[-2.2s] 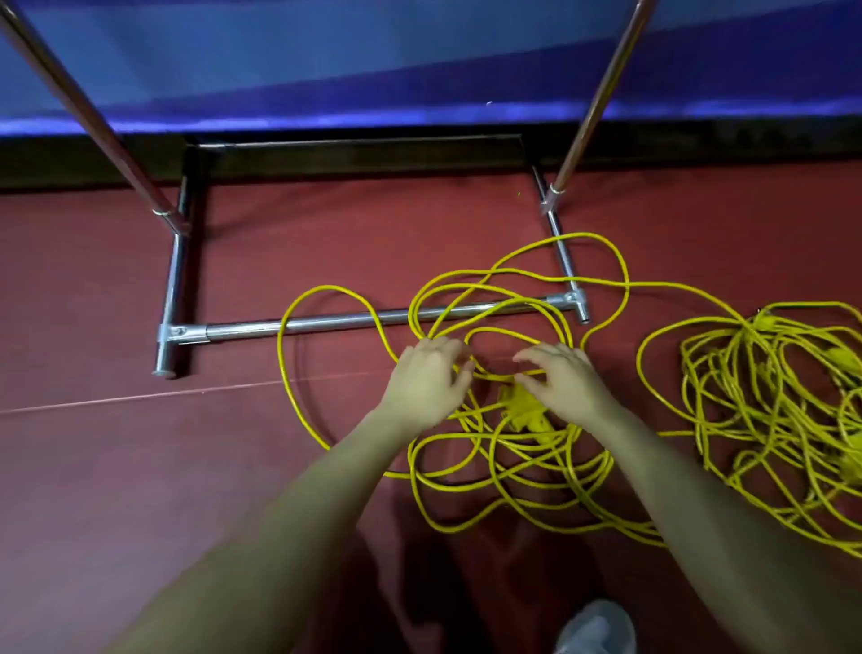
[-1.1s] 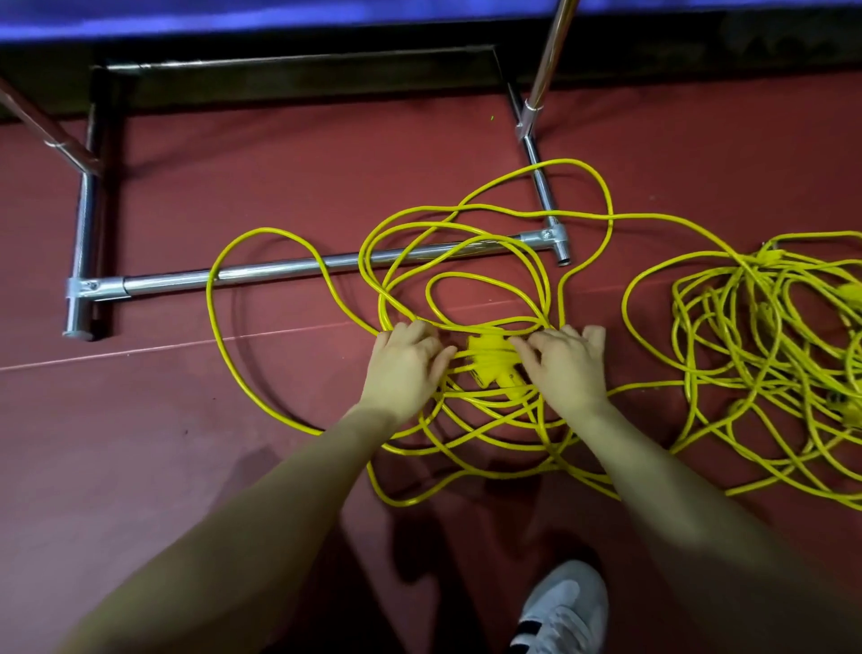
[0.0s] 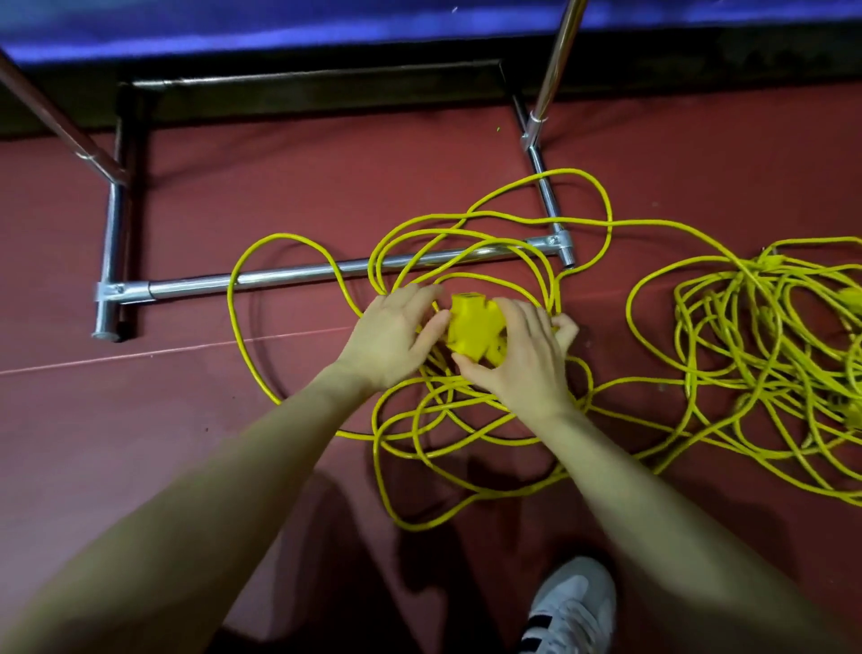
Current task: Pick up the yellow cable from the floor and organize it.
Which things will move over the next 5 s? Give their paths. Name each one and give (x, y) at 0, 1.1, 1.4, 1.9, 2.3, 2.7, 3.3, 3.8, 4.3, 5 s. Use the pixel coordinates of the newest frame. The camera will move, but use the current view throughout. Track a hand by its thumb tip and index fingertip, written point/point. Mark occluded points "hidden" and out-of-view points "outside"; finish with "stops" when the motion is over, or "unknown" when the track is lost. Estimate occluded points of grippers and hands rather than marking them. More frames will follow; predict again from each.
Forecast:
yellow extension cable with socket head: (474, 332) outside (235, 652) (179, 443) (248, 435) (131, 560) (148, 534) (170, 484) (132, 517) (64, 557)

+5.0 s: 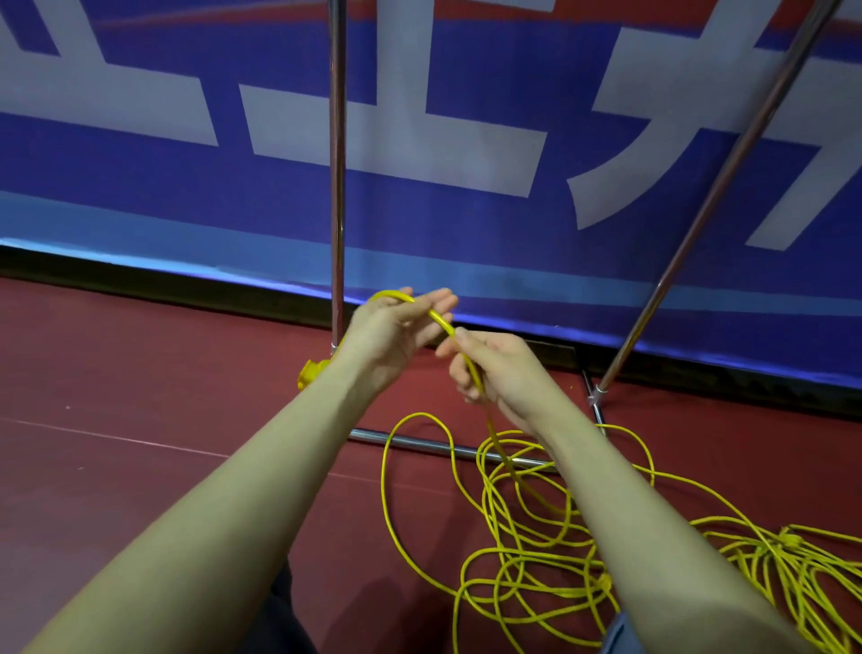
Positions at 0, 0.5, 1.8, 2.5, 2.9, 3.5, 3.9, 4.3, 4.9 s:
left hand: (431, 300)/(418, 287) (436, 320)/(427, 304) (435, 296)/(429, 284) (438, 305)/(431, 293) (371, 273)/(365, 265) (404, 270)/(392, 255) (437, 300)/(445, 302) (381, 273)/(386, 265) (424, 287)/(426, 273)
right hand: (454, 332)/(441, 358) (448, 348)/(441, 378) (456, 330)/(445, 360) (470, 353)/(455, 370) (473, 392)/(479, 414) (486, 361)/(480, 398) (494, 352)/(488, 377) (497, 385)/(492, 415) (479, 361)/(471, 389)

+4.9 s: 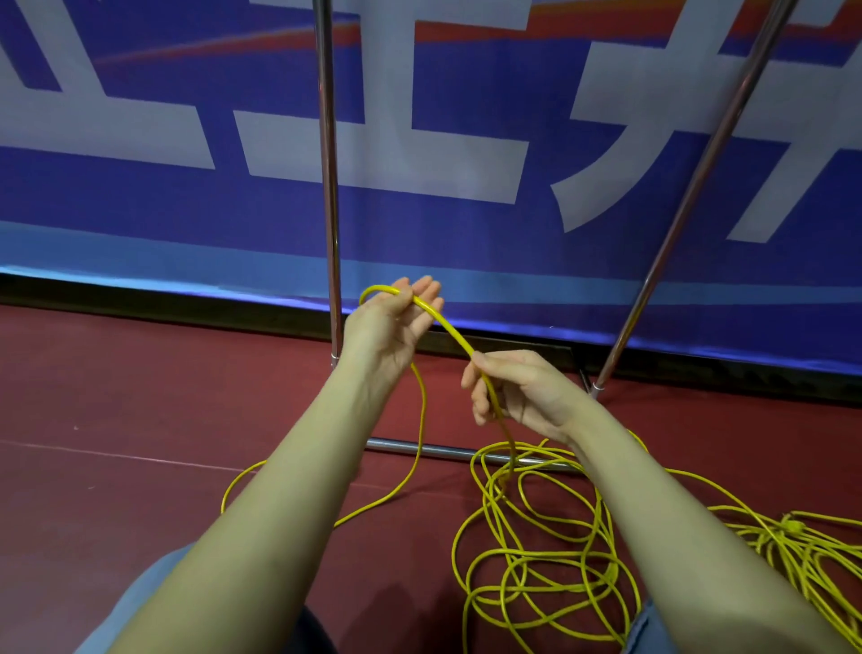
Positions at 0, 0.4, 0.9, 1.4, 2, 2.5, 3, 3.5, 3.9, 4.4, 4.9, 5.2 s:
yellow extension cable with socket head: (496, 499) (499, 497) (501, 500) (511, 500) (510, 501) (521, 489) (530, 499) (522, 497) (527, 482) (527, 476) (522, 479) (513, 482)
left hand: (416, 292)/(417, 280) (377, 282)/(385, 279) (444, 294)/(431, 278) (451, 315)/(448, 308) (374, 280)/(373, 269) (453, 290)/(445, 277) (398, 272)/(409, 269) (409, 291)/(406, 272) (406, 282)/(402, 275) (435, 284)/(420, 267) (372, 266)/(376, 264) (419, 298)/(422, 285)
right hand: (469, 359)/(464, 387) (490, 384)/(491, 407) (491, 359)/(486, 395) (489, 356)/(489, 388) (494, 378)/(490, 400) (494, 340)/(482, 374) (512, 348)/(515, 377) (477, 362)/(475, 407) (501, 359)/(503, 392) (479, 356)/(474, 397) (481, 361)/(484, 390) (470, 345)/(470, 377)

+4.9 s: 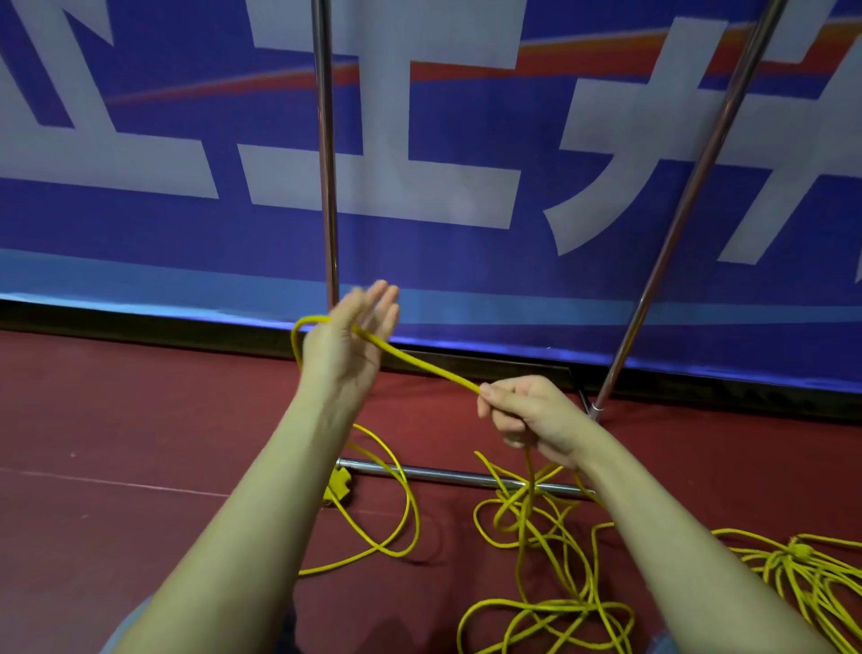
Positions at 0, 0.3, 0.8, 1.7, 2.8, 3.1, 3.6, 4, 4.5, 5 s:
yellow extension cable with socket head: (519, 506) (508, 509) (512, 515) (502, 524) (499, 510) (504, 514) (508, 527) (514, 533) (496, 526) (499, 522)
left hand: (368, 295)/(373, 292) (415, 325)/(417, 312) (337, 306)/(343, 297) (365, 330)/(373, 323) (428, 338)/(435, 332) (330, 295)/(336, 282) (436, 351)/(435, 340) (325, 294)/(315, 284) (408, 358)/(419, 344) (370, 316)/(360, 304)
right hand: (476, 387)/(480, 415) (465, 371)/(465, 403) (474, 406)/(474, 434) (469, 395)/(469, 433) (458, 376)/(454, 414) (473, 412)/(476, 447) (471, 379)/(470, 414) (494, 422)/(500, 461) (460, 384)/(454, 425) (478, 414)/(475, 440)

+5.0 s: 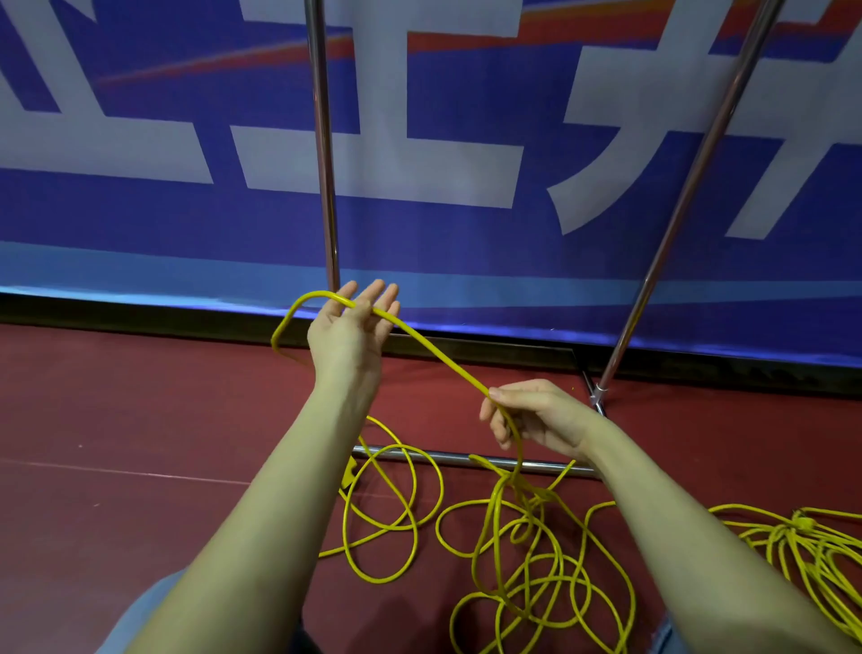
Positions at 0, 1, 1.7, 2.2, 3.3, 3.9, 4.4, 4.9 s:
yellow extension cable with socket head: (509, 502) (512, 495) (500, 491) (515, 494) (497, 488) (508, 466) (490, 477) (503, 480)
left hand: (374, 299)/(363, 286) (349, 281)/(349, 269) (394, 291)/(390, 278) (420, 314)/(403, 300) (395, 298)/(398, 296) (382, 276)/(392, 267) (356, 302)/(375, 295) (391, 297)/(400, 291)
right hand: (486, 395)/(483, 421) (485, 388)/(482, 412) (470, 371)/(461, 398) (485, 363)/(481, 386) (478, 367)/(475, 399) (473, 376)/(468, 411) (490, 362)/(496, 396) (460, 374)/(456, 420)

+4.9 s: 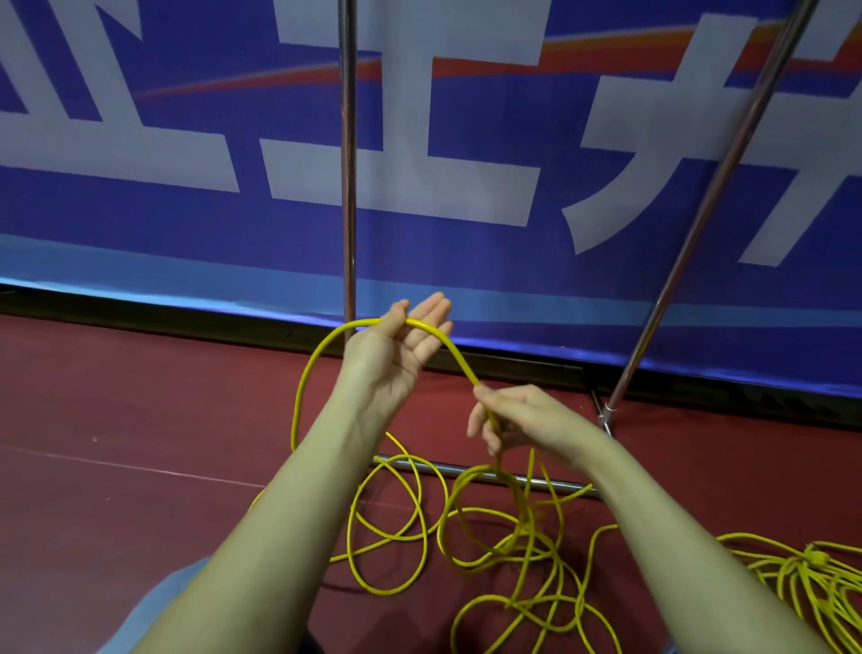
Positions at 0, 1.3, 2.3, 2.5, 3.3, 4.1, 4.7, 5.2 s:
yellow extension cable with socket head: (512, 492) (494, 479) (507, 513) (501, 508) (526, 528) (514, 519) (503, 510) (507, 507)
left hand: (409, 308)/(419, 303) (385, 301)/(402, 297) (397, 304)/(420, 304) (468, 348)/(484, 345) (404, 310)/(418, 306) (430, 307)/(439, 307) (462, 346)/(465, 337) (402, 304)/(404, 295)
right hand: (474, 386)/(468, 431) (495, 391)/(498, 429) (513, 379)/(515, 420) (504, 366)/(505, 410) (527, 370)/(529, 399) (485, 388)/(494, 432) (495, 380)/(484, 415) (506, 421)/(499, 443)

